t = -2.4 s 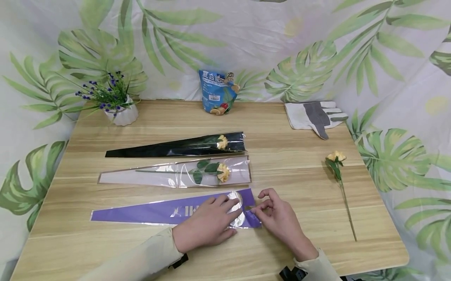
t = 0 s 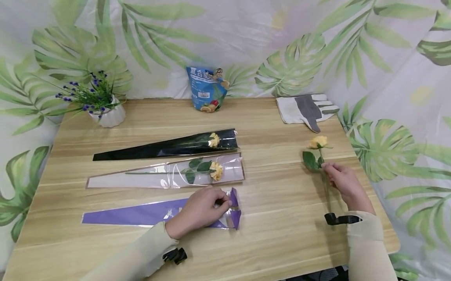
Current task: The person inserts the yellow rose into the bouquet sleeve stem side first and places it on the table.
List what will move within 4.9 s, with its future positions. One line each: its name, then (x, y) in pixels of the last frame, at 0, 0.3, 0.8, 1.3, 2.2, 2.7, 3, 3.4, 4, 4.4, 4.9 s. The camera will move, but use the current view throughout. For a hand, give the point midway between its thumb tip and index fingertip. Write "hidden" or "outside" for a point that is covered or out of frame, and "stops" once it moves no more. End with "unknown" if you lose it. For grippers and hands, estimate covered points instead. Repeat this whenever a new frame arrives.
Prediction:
yellow rose with stem: (323, 168) (314, 163) (312, 164) (302, 174) (300, 176) (287, 188) (285, 193) (275, 195) (271, 196) (262, 198) (265, 196)
right hand: (311, 166) (304, 162) (299, 165) (291, 170) (283, 177) (279, 183) (276, 188) (267, 192) (261, 191) (258, 188) (267, 191)

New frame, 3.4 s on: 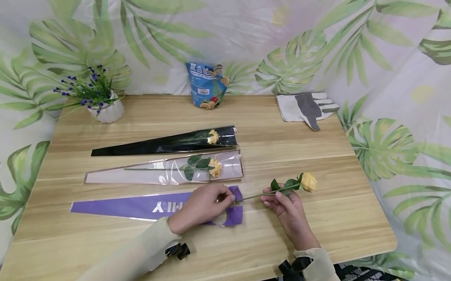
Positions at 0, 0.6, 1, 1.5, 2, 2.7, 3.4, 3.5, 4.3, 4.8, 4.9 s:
purple bouquet sleeve: (161, 207) (161, 206) (160, 206) (160, 206) (162, 205) (164, 212) (162, 212) (162, 210) (161, 204) (165, 199) (165, 199)
yellow rose with stem: (273, 192) (269, 193) (260, 195) (263, 194) (254, 196) (247, 200) (244, 201) (242, 202) (243, 200) (239, 203) (239, 202)
right hand: (265, 189) (259, 188) (257, 185) (266, 188) (257, 191) (246, 193) (254, 189) (251, 192) (258, 190) (243, 196) (244, 196)

